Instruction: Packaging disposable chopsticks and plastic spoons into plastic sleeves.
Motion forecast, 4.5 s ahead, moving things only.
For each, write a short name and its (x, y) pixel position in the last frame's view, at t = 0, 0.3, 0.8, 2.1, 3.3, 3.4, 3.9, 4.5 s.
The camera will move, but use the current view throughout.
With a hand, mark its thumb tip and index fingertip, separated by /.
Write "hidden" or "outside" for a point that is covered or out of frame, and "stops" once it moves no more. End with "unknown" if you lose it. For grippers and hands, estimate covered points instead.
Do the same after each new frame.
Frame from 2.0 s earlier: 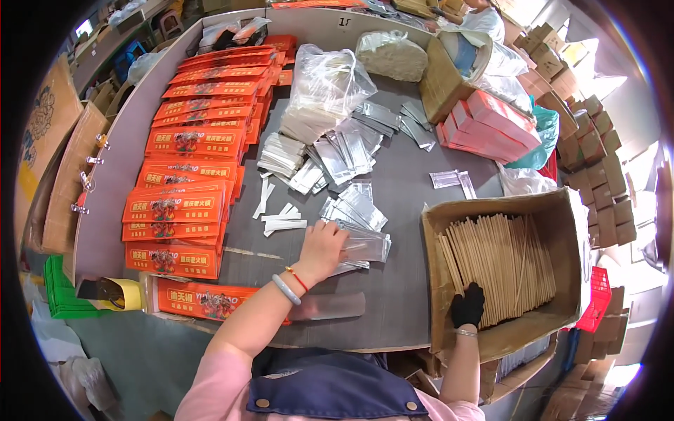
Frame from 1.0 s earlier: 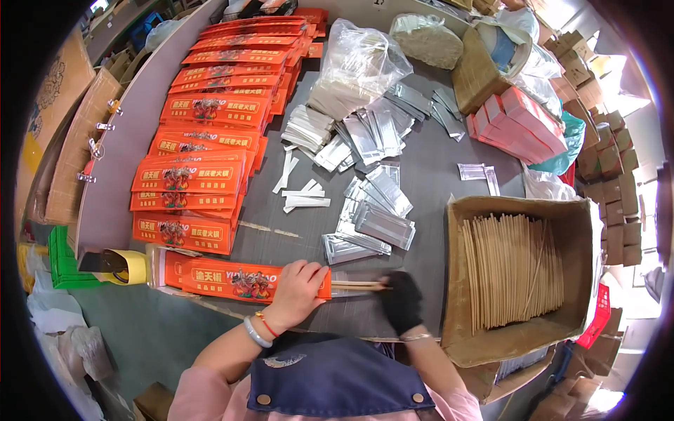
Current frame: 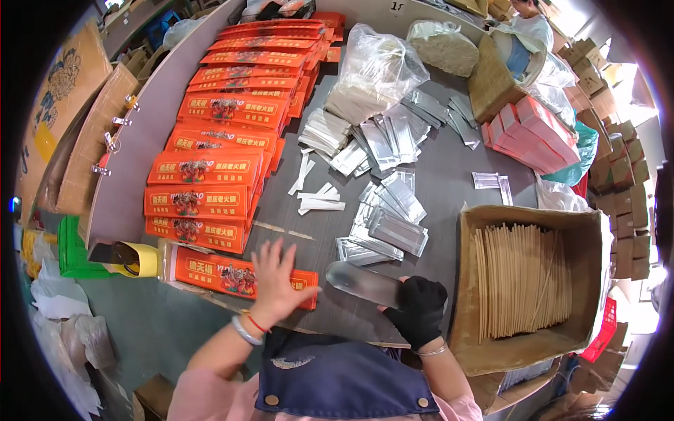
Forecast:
metal guide strip: (374, 287) (359, 301) (356, 293) (356, 293) (373, 295) (360, 300) (374, 288) (374, 288)
orange printed sleeve: (240, 278) (244, 278) (243, 278) (244, 277) (201, 182) stops
pair of wooden chopsticks: hidden hidden (482, 270) (376, 297) hidden hidden hidden hidden
silver plastic packet: (398, 232) (398, 232) (398, 232) (350, 291) hidden hidden hidden hidden
left hand: (311, 282)/(290, 244) (319, 293)/(292, 249) (319, 210)/(318, 208) (321, 306)/(324, 273) (317, 292)/(292, 250) (318, 294)/(291, 250) (321, 210)/(321, 206) (383, 233)/(387, 222)
right hand: (384, 308)/(404, 283) (362, 317)/(375, 287) (481, 294)/(494, 293) (392, 305)/(391, 294) (377, 312)/(394, 285) (357, 316)/(369, 287) (479, 292)/(492, 287) (480, 301)/(486, 299)

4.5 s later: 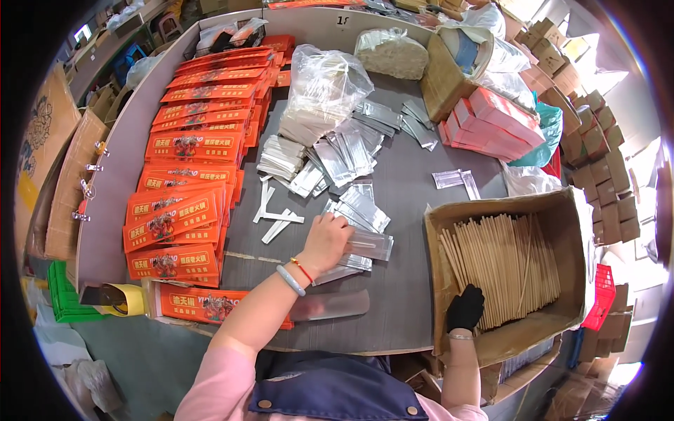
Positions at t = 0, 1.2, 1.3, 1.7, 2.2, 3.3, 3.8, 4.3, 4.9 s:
metal guide strip: (331, 305) (331, 305) (331, 305) (331, 305) (331, 305) (312, 313) (330, 309) stops
orange printed sleeve: (221, 306) (236, 307) (234, 307) (234, 308) (239, 308) (172, 208) stops
pair of wooden chopsticks: (453, 263) (341, 301) (340, 301) (336, 302) (341, 300) hidden hidden hidden hidden
pair of wooden chopsticks: hidden hidden hidden hidden hidden hidden hidden (461, 268) (352, 310)
silver plastic packet: (366, 244) (325, 303) (323, 304) (324, 305) (328, 305) hidden hidden hidden hidden
silver plastic packet: hidden (363, 241) (363, 241) (363, 241) (363, 241) (363, 241) (363, 241) (365, 245) (327, 308)
small white paper packet: hidden (304, 318) (304, 314) (338, 309) (331, 309) hidden hidden hidden hidden
small white paper packet: (283, 218) (283, 218) (283, 218) (283, 218) (283, 218) (283, 218) (291, 222) (363, 243) (325, 306)
left hand: (348, 247)/(350, 235) (303, 321)/(300, 303) (299, 318)/(295, 311) (310, 322)/(309, 296) (312, 322)/(313, 292) (294, 312)/(265, 276) (282, 229)/(281, 225) (346, 245)/(348, 234) (302, 327)/(297, 298)
right hand: (461, 296)/(467, 293) (371, 302)/(375, 295) (366, 304)/(370, 296) (356, 308)/(361, 308) (355, 301)/(356, 294) (316, 329)/(320, 299) (465, 290)/(480, 283) (475, 290)/(478, 288) (360, 314)/(354, 303)

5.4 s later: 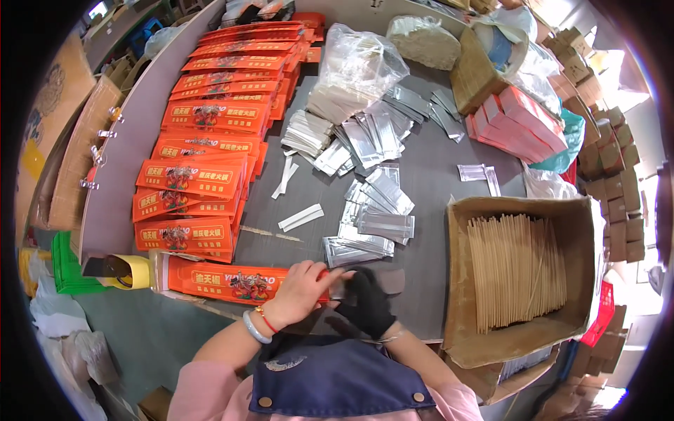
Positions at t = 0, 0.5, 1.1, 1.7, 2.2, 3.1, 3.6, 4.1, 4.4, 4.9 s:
metal guide strip: (381, 281) (362, 282) (328, 289) (359, 285) (359, 285) (359, 285) (371, 268) (349, 297) (340, 289) (346, 290)
orange printed sleeve: (251, 284) (187, 185) (187, 185) (187, 185) (187, 185) (187, 185) hidden hidden hidden hidden
orange printed sleeve: hidden (231, 283) (231, 283) (231, 283) (231, 283) (250, 286) (202, 189) (188, 168) stops
pair of wooden chopsticks: hidden hidden hidden hidden (471, 267) (352, 282) hidden hidden hidden hidden
silver plastic packet: (385, 224) (385, 224) (385, 224) (385, 224) (386, 227) (345, 285) hidden hidden hidden hidden
small white paper packet: (299, 216) (299, 216) (299, 216) (309, 215) (383, 226) hidden hidden hidden hidden hidden
small white paper packet: hidden hidden hidden hidden (304, 217) (304, 217) (304, 217) (304, 217) (304, 217) (359, 205)
left hand: (322, 300)/(335, 278) (301, 286)/(277, 248) (303, 264)/(288, 233) (294, 217)/(294, 215) (367, 229)/(368, 219) (324, 304)/(332, 271) (266, 232)/(266, 215) (308, 292)/(278, 252) (299, 254)/(291, 234) (360, 223)/(363, 214)
right hand: (332, 304)/(340, 275) (374, 301)/(391, 274) (346, 301)/(353, 272) (470, 289)/(477, 287) (473, 291)/(476, 291) (363, 292)/(366, 278) (374, 294)/(395, 267) (350, 316)/(361, 284) (370, 289)/(383, 267) (473, 291)/(481, 289)

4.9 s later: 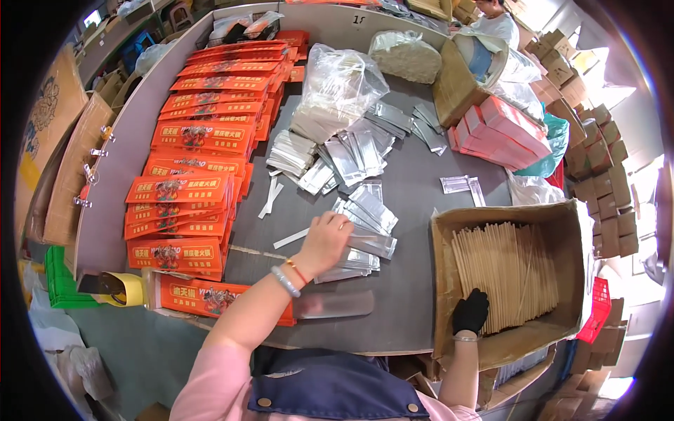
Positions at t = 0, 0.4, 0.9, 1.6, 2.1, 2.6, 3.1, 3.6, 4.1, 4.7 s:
metal guide strip: (334, 304) (334, 304) (334, 304) (334, 304) (355, 297) (318, 307) (336, 306) (336, 306) (336, 306) (339, 300)
orange printed sleeve: (221, 300) (221, 300) (229, 304) (240, 298) (167, 223) hidden hidden hidden hidden hidden
orange printed sleeve: hidden hidden hidden hidden (230, 302) (227, 298) (224, 300) (224, 300) (236, 304) (208, 285)
pair of wooden chopsticks: (461, 268) (453, 271) (353, 309) hidden hidden hidden hidden hidden hidden hidden
pair of wooden chopsticks: hidden hidden hidden hidden hidden hidden hidden (459, 264) (347, 304) hidden
silver plastic packet: (370, 242) (369, 242) (327, 306) hidden hidden hidden hidden hidden hidden hidden
silver plastic packet: hidden hidden (368, 241) (368, 241) (368, 241) (368, 241) (368, 241) (359, 276) (324, 308) hidden
small white paper packet: (342, 223) (334, 260) (325, 303) hidden hidden hidden hidden hidden hidden hidden
small white paper packet: (292, 239) (292, 239) (292, 239) (292, 239) (292, 239) (292, 239) (318, 235) hidden hidden hidden
left hand: (345, 240)/(347, 231) (348, 261)/(349, 253) (305, 325)/(303, 295) (315, 312)/(323, 285) (257, 269)/(248, 241) (298, 308)/(272, 271) (317, 241)/(318, 237) (340, 281)/(336, 271) (310, 323)/(309, 292) (293, 305)/(296, 301)
right hand: (463, 300)/(471, 298) (461, 300)/(466, 300) (357, 313)/(353, 304) (321, 316)/(328, 294) (361, 316)/(377, 289) (316, 325)/(323, 295) (465, 299)/(474, 296) (470, 296)/(473, 292) (347, 308)/(346, 297) (344, 319)/(356, 290)

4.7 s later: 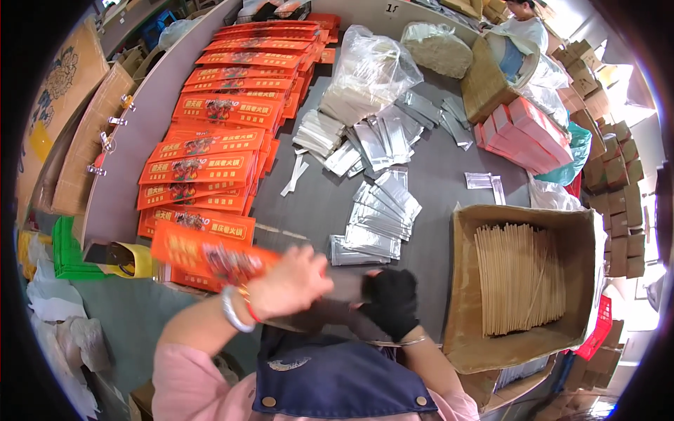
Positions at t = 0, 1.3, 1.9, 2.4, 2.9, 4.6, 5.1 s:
orange printed sleeve: (223, 259) (195, 180) (195, 180) (195, 180) (195, 180) hidden hidden
orange printed sleeve: (200, 279) (200, 279) (200, 279) (200, 279) (247, 282) (194, 177) (194, 177)
pair of wooden chopsticks: hidden hidden (463, 268) (474, 267) (366, 294) hidden hidden
silver plastic packet: hidden (401, 195) (398, 198) (391, 234) (341, 295) hidden hidden
small white paper packet: (295, 177) (314, 205) hidden hidden hidden hidden hidden
small white paper packet: hidden (315, 210) (309, 221) (304, 232) (304, 232) (308, 227) (322, 258)
left hand: (310, 286)/(313, 282) (309, 215)/(306, 210) (391, 203)/(392, 197) (379, 241)/(374, 231) (327, 313)/(331, 277) (300, 235)/(297, 226) (378, 210)/(379, 198)
right hand: (359, 304)/(374, 276) (476, 294)/(487, 291) (464, 301)/(472, 302) (472, 299)/(476, 294) (364, 299)/(362, 291) (450, 284)/(466, 276) (473, 304)/(481, 301)

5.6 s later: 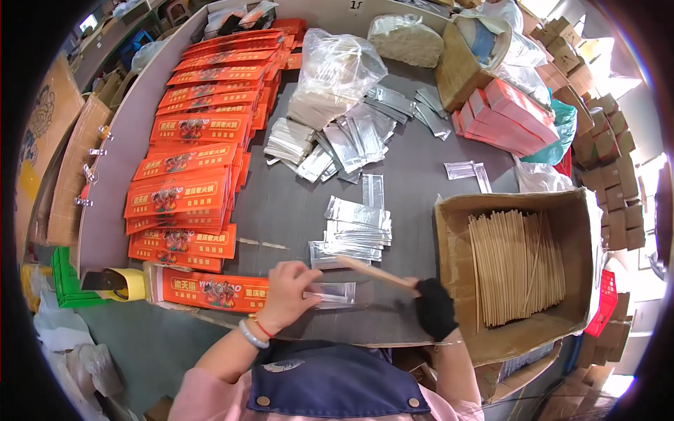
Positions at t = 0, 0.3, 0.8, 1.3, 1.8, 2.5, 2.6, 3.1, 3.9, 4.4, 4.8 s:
metal guide strip: (342, 295) (342, 295) (335, 296) (346, 292) (305, 295) (339, 293) stops
orange printed sleeve: (226, 293) (235, 295) (236, 294) (168, 216) hidden hidden hidden hidden hidden hidden hidden
orange printed sleeve: hidden hidden hidden (223, 293) (223, 293) (223, 293) (223, 293) (223, 293) (223, 293) (229, 292) (240, 294)
pair of wooden chopsticks: (379, 275) (349, 296) hidden hidden hidden hidden hidden hidden hidden hidden hidden
pair of wooden chopsticks: hidden hidden hidden hidden hidden hidden hidden (468, 256) (480, 249) (346, 298) (327, 289)
silver plastic packet: hidden hidden hidden hidden hidden hidden hidden (355, 213) (364, 216) (331, 295) hidden
bunch of white paper packets: (290, 141) (290, 141) (290, 141) (290, 141) (290, 141) (282, 197) stops
left hand: (316, 302)/(313, 280) (310, 316)/(309, 284) (307, 309)/(320, 293) (297, 296)/(269, 260) (299, 270)/(286, 233) (281, 238)/(285, 228) (281, 238)/(285, 230) (293, 240)/(292, 234) (354, 217)/(350, 209) (301, 312)/(295, 282) (315, 308)/(319, 278)
right hand: (416, 295)/(412, 285) (344, 304)/(342, 296) (333, 309)/(342, 280) (360, 309)/(374, 281) (317, 309)/(323, 276) (446, 282)/(459, 271) (465, 284)/(479, 277) (474, 287)/(482, 286) (465, 278)/(463, 276) (389, 303)/(383, 290) (328, 303)/(332, 285)

